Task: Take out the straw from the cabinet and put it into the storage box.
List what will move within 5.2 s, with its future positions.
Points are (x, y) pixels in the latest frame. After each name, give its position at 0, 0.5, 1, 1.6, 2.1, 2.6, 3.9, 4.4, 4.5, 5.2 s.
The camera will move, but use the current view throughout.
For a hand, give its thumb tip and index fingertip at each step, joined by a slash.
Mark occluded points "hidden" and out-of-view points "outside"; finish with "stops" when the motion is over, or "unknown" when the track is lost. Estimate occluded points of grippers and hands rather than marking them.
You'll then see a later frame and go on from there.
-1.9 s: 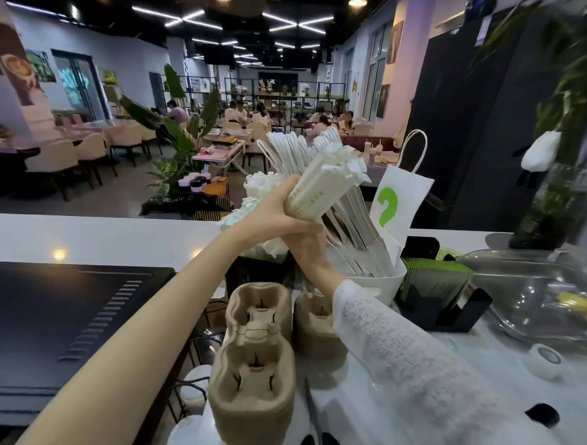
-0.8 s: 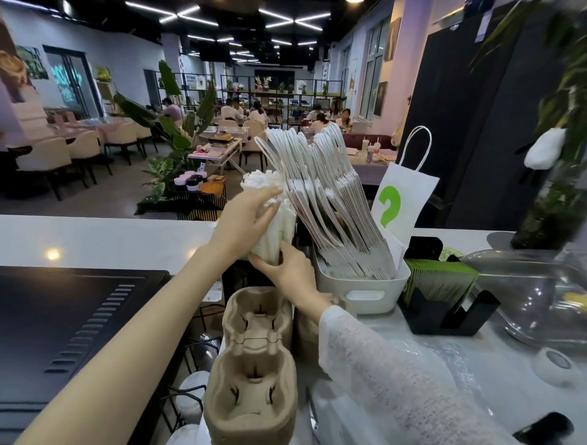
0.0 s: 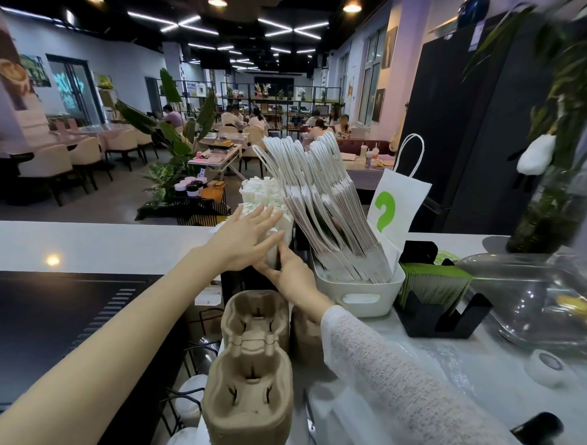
bundle of paper-wrapped straws: (272, 240) (270, 238) (272, 236) (273, 242) (271, 254) (269, 247) (272, 236) stops
left hand: (281, 233)/(281, 209) (248, 215)/(248, 223) (262, 200)/(258, 197) (270, 219)/(271, 209) (269, 224)/(270, 209) (263, 225)/(258, 232) (277, 259)/(270, 238) (274, 274)/(275, 241) (274, 272)/(276, 239) (230, 223)/(256, 225)
right hand: (253, 260)/(273, 232) (270, 263)/(278, 243) (280, 227)/(287, 196) (280, 230)/(279, 215) (271, 219)/(270, 224) (269, 217)/(277, 227) (273, 261)/(282, 243) (277, 259)/(283, 238) (277, 257)/(283, 237) (278, 253)/(291, 241)

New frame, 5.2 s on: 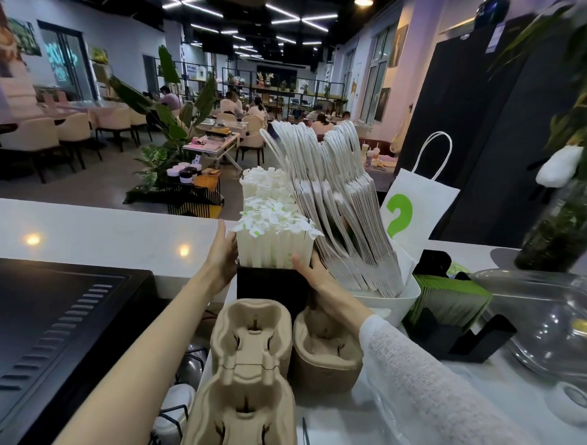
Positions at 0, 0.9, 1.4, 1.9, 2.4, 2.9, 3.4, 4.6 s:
white paper bag with green logo: (413, 216) (413, 216) (413, 216) (411, 218) (387, 213) (376, 204) (430, 154) (384, 134)
stack of folded white paper bags: (341, 216) (341, 216) (341, 216) (352, 221) (348, 223) (346, 216) (351, 219) (337, 214)
left hand: (226, 217)/(255, 220) (219, 172)/(235, 179) (328, 147)/(336, 146) (387, 192)/(379, 177) (380, 206)/(359, 178) (378, 234)/(370, 168) (366, 214)/(368, 171) (381, 198)/(388, 202)
right hand: (282, 258)/(295, 242) (370, 262)/(363, 260) (432, 251)/(431, 253) (408, 257)/(417, 249) (403, 257)/(390, 240) (403, 238)/(389, 221) (447, 199)/(438, 175) (404, 201)/(400, 160)

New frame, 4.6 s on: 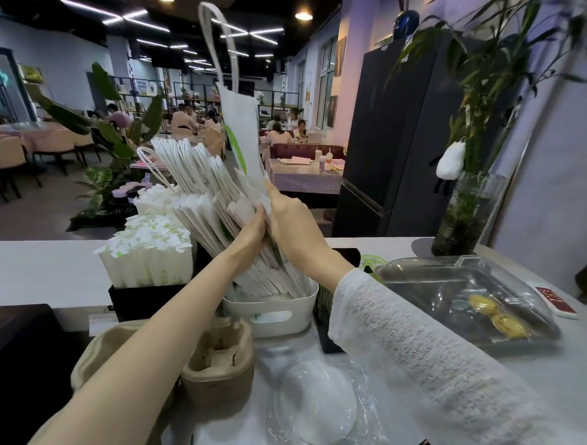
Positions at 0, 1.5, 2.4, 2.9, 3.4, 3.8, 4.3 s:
white paper bag with green logo: (246, 147) (270, 214) (272, 220) (271, 227) (271, 227) hidden hidden
stack of folded white paper bags: (227, 225) (234, 220) (237, 232) stops
left hand: (267, 206)/(281, 208) (266, 250)/(285, 236) (267, 265)/(276, 254) (227, 308)/(244, 293) (211, 340)/(221, 332) outside unknown
right hand: (276, 207)/(266, 170) (292, 268)/(282, 261) (297, 277)/(291, 273) (293, 291)/(287, 289) (277, 363)/(275, 333) outside outside

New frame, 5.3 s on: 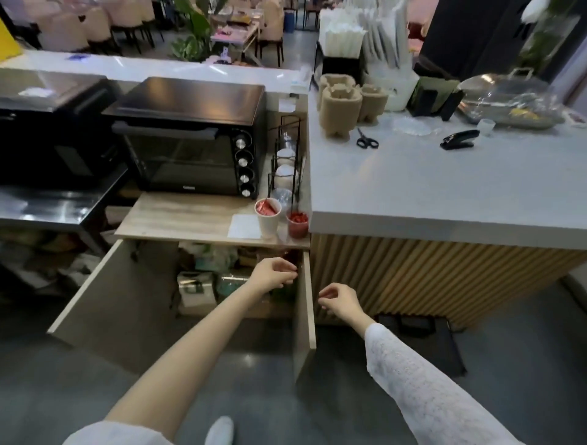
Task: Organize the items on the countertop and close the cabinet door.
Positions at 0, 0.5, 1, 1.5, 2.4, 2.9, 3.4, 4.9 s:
light wooden cabinet door: (305, 312) (289, 308) (287, 302) (275, 287) (272, 269) (280, 270) stops
light wooden cabinet door: (124, 303) (124, 303) (124, 303) (124, 303) (124, 303) (124, 303) (124, 303) (133, 281)
left hand: (294, 277)/(293, 273) (243, 303)/(243, 302) (237, 308)/(239, 306) (235, 312)/(238, 311) (213, 263)/(212, 260) (217, 259)/(221, 253) (193, 259)/(194, 254) (96, 313)/(91, 308)
right hand: (319, 303)/(320, 298) (295, 340)/(310, 336) (290, 336)/(298, 335) (243, 314)/(250, 312) (219, 259)/(219, 262) (220, 249)/(223, 255) (202, 260)/(213, 259) (103, 318)/(99, 323)

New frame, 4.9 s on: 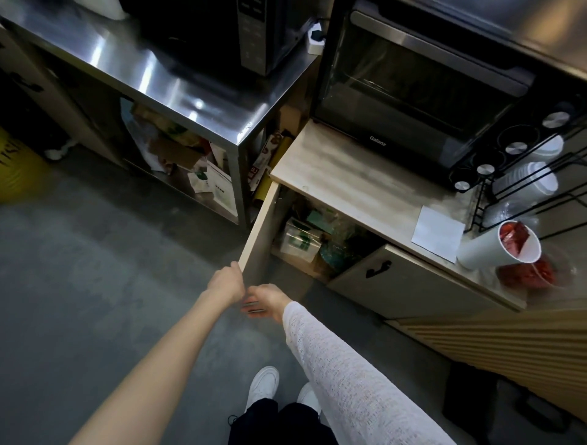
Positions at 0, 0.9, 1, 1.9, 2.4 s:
light wooden cabinet door: (262, 234) (309, 237) (308, 235) (305, 225) (306, 224)
left hand: (238, 284)/(231, 271) (347, 273)/(338, 266) (345, 269)/(338, 268) (352, 254)/(349, 255) (361, 243)/(348, 253)
right hand: (245, 294)/(240, 300) (388, 285)/(382, 286) (394, 282)/(389, 283) (386, 270)/(380, 271) (386, 270)/(381, 270)

